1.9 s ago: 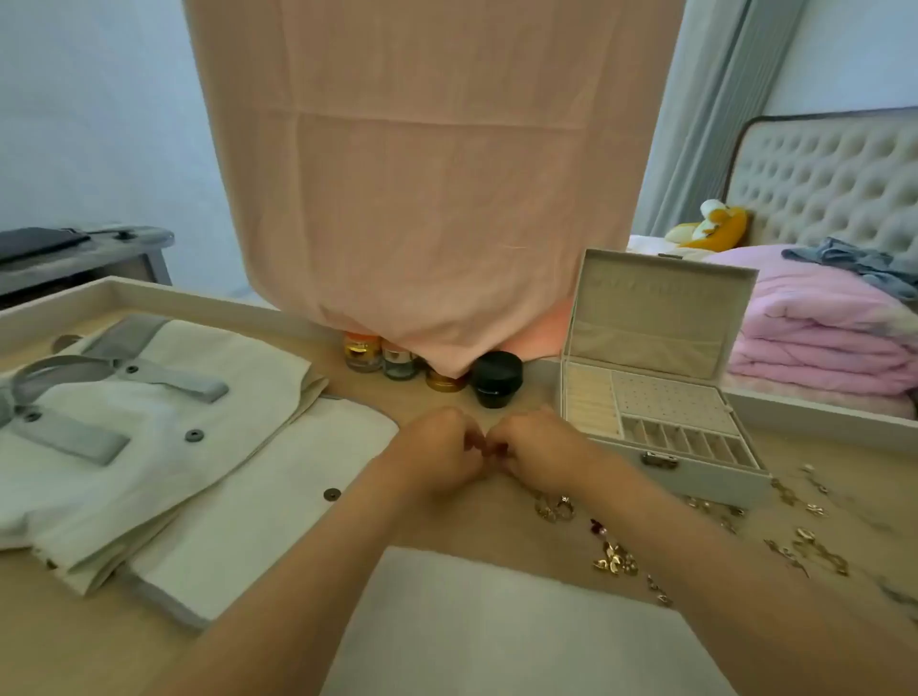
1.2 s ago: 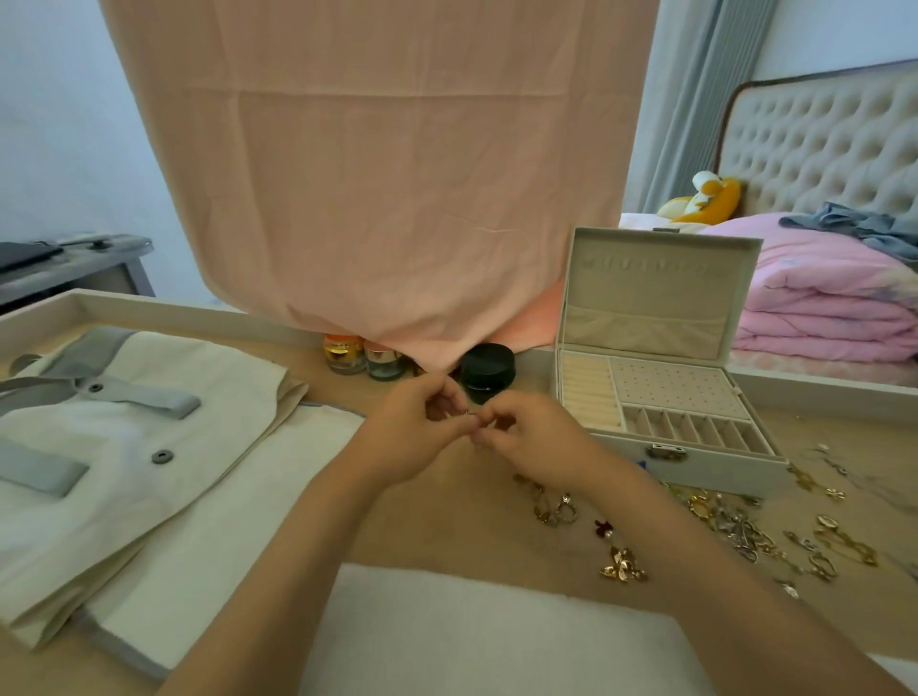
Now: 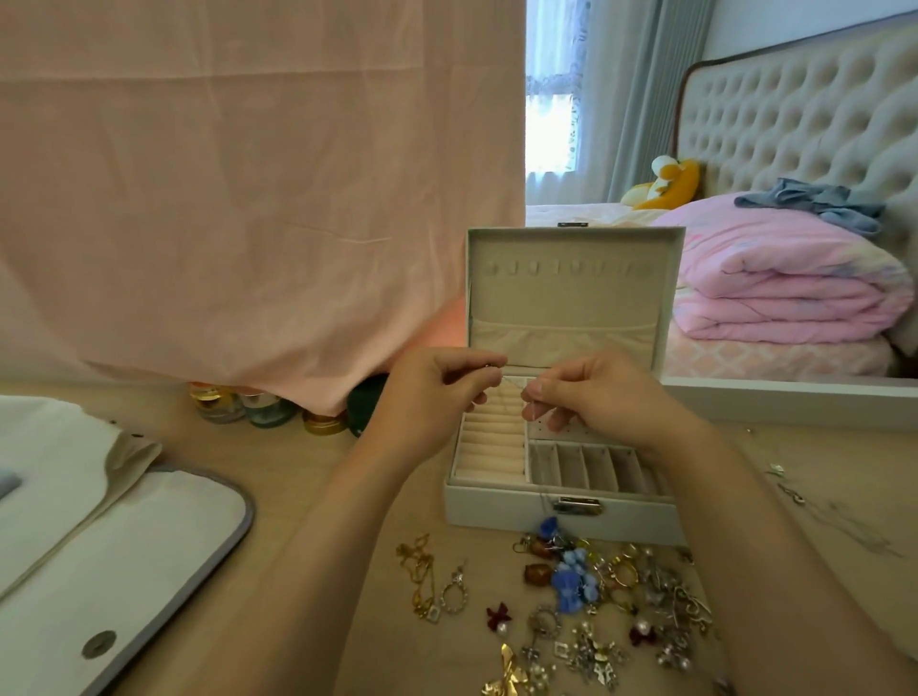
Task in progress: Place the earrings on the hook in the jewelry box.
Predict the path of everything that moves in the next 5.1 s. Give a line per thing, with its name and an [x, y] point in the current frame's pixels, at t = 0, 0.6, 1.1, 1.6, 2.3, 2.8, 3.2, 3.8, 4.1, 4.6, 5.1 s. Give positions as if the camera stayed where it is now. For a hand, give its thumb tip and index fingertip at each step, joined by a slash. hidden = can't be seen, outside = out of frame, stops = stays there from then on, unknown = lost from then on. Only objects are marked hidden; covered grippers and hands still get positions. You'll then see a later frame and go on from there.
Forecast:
thin silver pendant necklace: [524, 402] [562, 399] [532, 392] [536, 399] [502, 384] [515, 388] [499, 333] [488, 321] [486, 308] [498, 295] [491, 317]
left hand: [494, 370]/[505, 355] [461, 368]/[477, 371] [494, 379]/[525, 328] [539, 365]/[553, 377] [490, 347]/[486, 379] [541, 333]/[544, 319] [479, 261]/[472, 292] [465, 274]/[462, 305] [480, 293]/[485, 325] [496, 332]/[508, 342] [513, 336]/[519, 341]
right hand: [526, 383]/[522, 396] [563, 337]/[561, 376] [543, 351]/[535, 379] [536, 362]/[550, 408] [540, 334]/[528, 340] [520, 313]/[515, 330] [513, 250]/[515, 261] [502, 260]/[506, 271] [496, 308]/[496, 325] [501, 313]/[491, 311] [514, 325]/[501, 326]

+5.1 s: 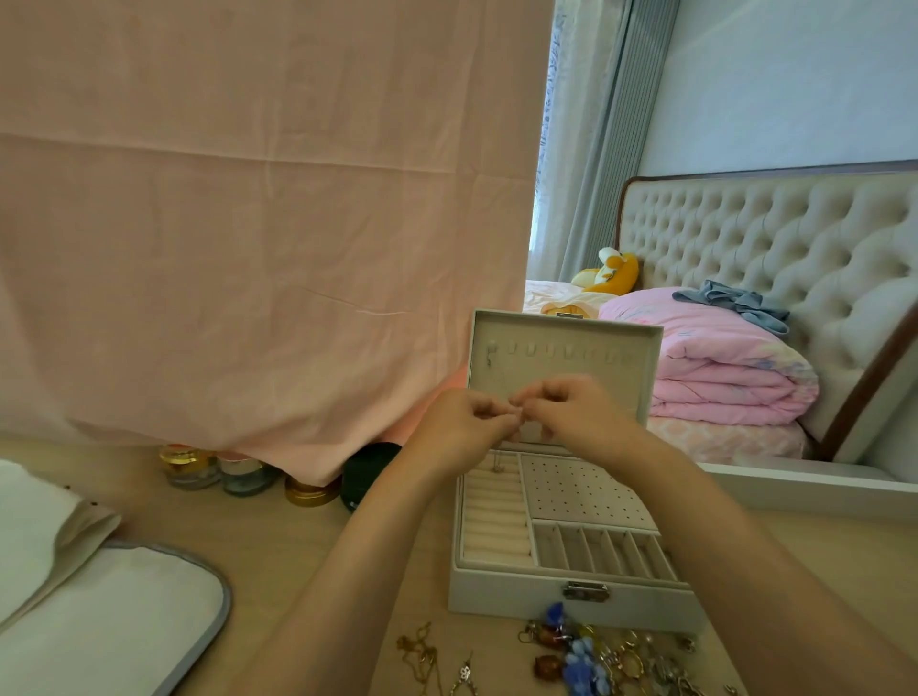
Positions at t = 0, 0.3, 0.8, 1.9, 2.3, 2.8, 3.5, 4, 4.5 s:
thin silver pendant necklace: [498, 395] [498, 383] [509, 378] [491, 372] stops
jeweled ring: [463, 689] [463, 689] [463, 689] [463, 689] [463, 689] [463, 689] [453, 677] [462, 587] [499, 516]
left hand: [519, 415]/[524, 420] [516, 407]/[527, 405] [506, 423]/[513, 396] [475, 399]/[469, 360] [486, 414]/[474, 369] [470, 464]/[465, 438] [449, 684]/[453, 656] [463, 612]/[453, 578] [512, 509]/[502, 492]
right hand: [521, 404]/[509, 405] [498, 430]/[488, 434] [539, 348]/[538, 365] [516, 419]/[503, 410] [504, 411]/[490, 400] [466, 495]/[448, 477] outside/[446, 680] [454, 592]/[463, 583] [498, 520]/[498, 508]

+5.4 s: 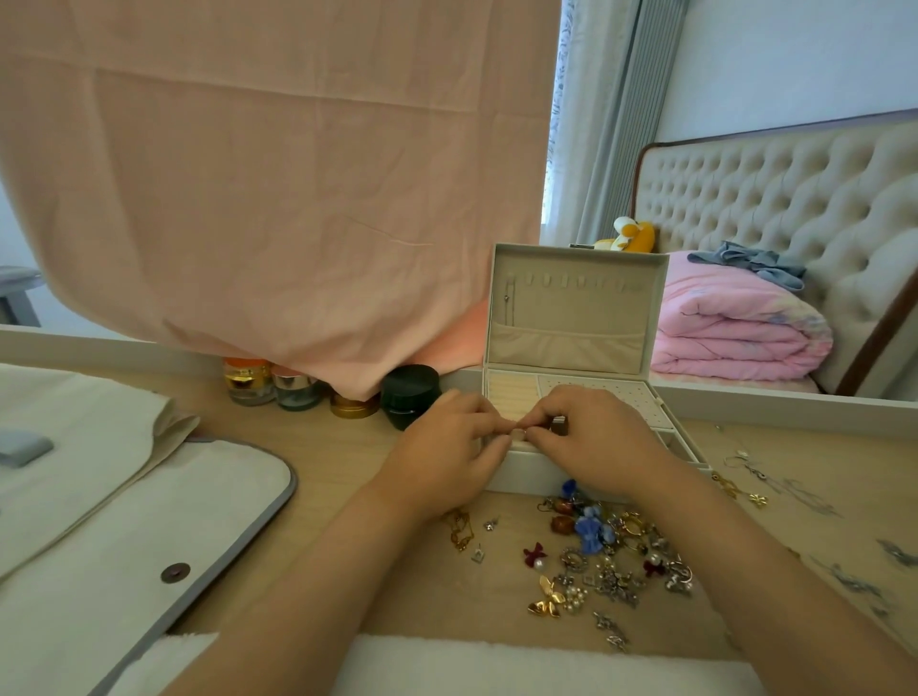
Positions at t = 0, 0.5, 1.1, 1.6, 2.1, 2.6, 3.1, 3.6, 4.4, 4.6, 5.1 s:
small square stud earring: [478, 555] [478, 555] [478, 555] [478, 555] [478, 555] [478, 555] [478, 555] [482, 537] [570, 393] [552, 368] [546, 370]
small square stud earring: [491, 525] [491, 525] [491, 525] [491, 525] [491, 525] [484, 484] hidden hidden hidden [544, 363] [542, 361]
left hand: [513, 430]/[521, 416] [507, 429]/[513, 395] [516, 436]/[520, 412] [515, 441]/[518, 402] [456, 505]/[465, 495] [481, 493]/[495, 462] [467, 458]/[462, 453] [471, 471]/[475, 448] [538, 349]/[552, 352] [537, 356]/[545, 352] [535, 373]/[538, 367]
right hand: [524, 425]/[516, 424] [525, 406]/[527, 411] [536, 423]/[518, 425] [532, 424]/[518, 415] [483, 502]/[465, 498] [485, 497]/[492, 506] [478, 467]/[487, 485] [476, 531]/[477, 531] [576, 392]/[577, 387] [565, 369]/[553, 364] [561, 371]/[552, 375]

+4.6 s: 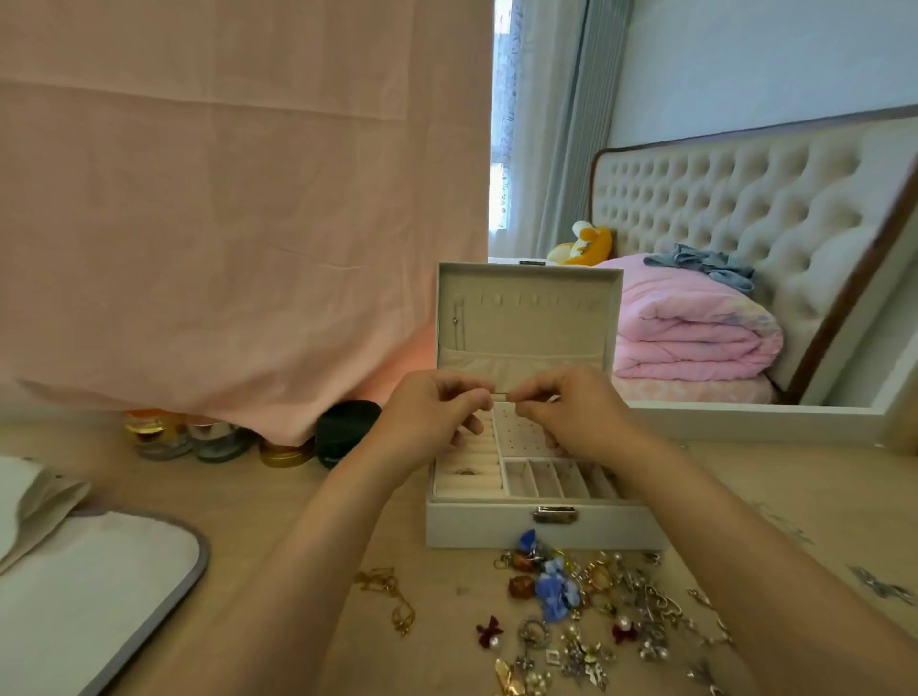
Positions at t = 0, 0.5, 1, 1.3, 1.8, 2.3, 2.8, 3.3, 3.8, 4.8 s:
thin gold necklace: [390, 596] [390, 596] [390, 596] [390, 596] [390, 596] [390, 596] [390, 596] [390, 596] [390, 596] [390, 569]
small square stud earring: [495, 397] [492, 395] [490, 392] [488, 391] [514, 382] [510, 411] [504, 416] [507, 426] stops
left hand: [487, 389]/[496, 384] [487, 407]/[490, 400] [482, 400]/[487, 392] [486, 389]/[492, 389] [512, 375]/[528, 376] [496, 416]/[516, 412] [489, 414]/[510, 407] [490, 408]/[504, 392] [382, 472]/[397, 473] [393, 548]/[413, 536]
right hand: [519, 400]/[507, 394] [517, 399]/[508, 404] [504, 400]/[501, 410] [510, 374]/[501, 370] [517, 374]/[517, 369] [509, 417]/[514, 415] [503, 417]/[507, 418] [520, 410]/[500, 410] [401, 493]/[385, 496] [394, 548]/[405, 561]

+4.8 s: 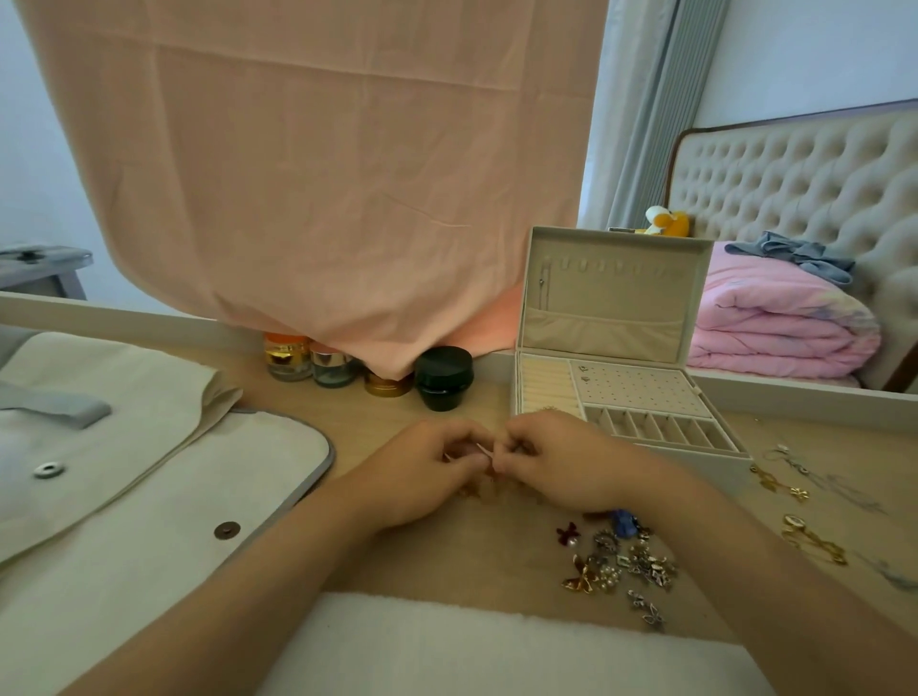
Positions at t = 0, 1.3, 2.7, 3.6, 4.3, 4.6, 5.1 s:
thin gold necklace: [486, 474] [532, 344] [574, 318] [558, 297] [564, 303] [576, 286] [573, 291]
left hand: [490, 457]/[506, 451] [481, 318]/[481, 327] [566, 276]/[555, 294] [550, 253]/[530, 276] [563, 305]/[580, 302] [575, 310]/[579, 294] [590, 317]/[594, 319]
right hand: [491, 457]/[499, 468] [592, 351]/[572, 357] [593, 276]/[592, 289] [577, 252]/[576, 255] [554, 288]/[547, 298] [576, 290]/[570, 291] [577, 343]/[560, 332]

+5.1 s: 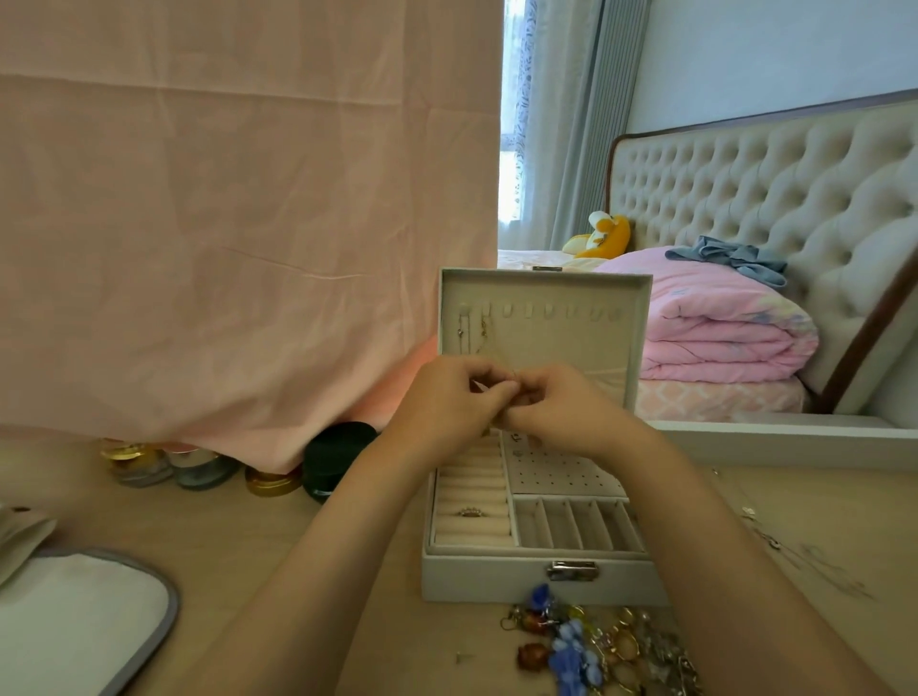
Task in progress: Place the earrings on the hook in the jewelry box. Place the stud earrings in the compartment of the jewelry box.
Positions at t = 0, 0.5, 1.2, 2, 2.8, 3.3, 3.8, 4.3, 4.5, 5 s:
blue flower drop earring: [541, 598] [541, 598] [541, 598] [541, 598] [542, 613] [547, 590] [537, 565] [535, 463] [539, 487] [533, 530]
left hand: [515, 381]/[521, 383] [483, 396]/[489, 361] [474, 411]/[475, 382] [524, 444]/[529, 422] [538, 643]/[562, 598] [544, 616]/[559, 592] [540, 579]/[546, 574] [534, 452]/[551, 450] [551, 499]/[546, 483] [523, 524]/[534, 515]
right hand: [503, 415]/[481, 402] [509, 349]/[505, 361] [489, 365]/[487, 360] [540, 438]/[527, 435] [543, 620]/[537, 602] [558, 564]/[554, 584] [550, 584]/[553, 577] [551, 475]/[547, 455] [547, 499]/[548, 490] [538, 523]/[529, 536]

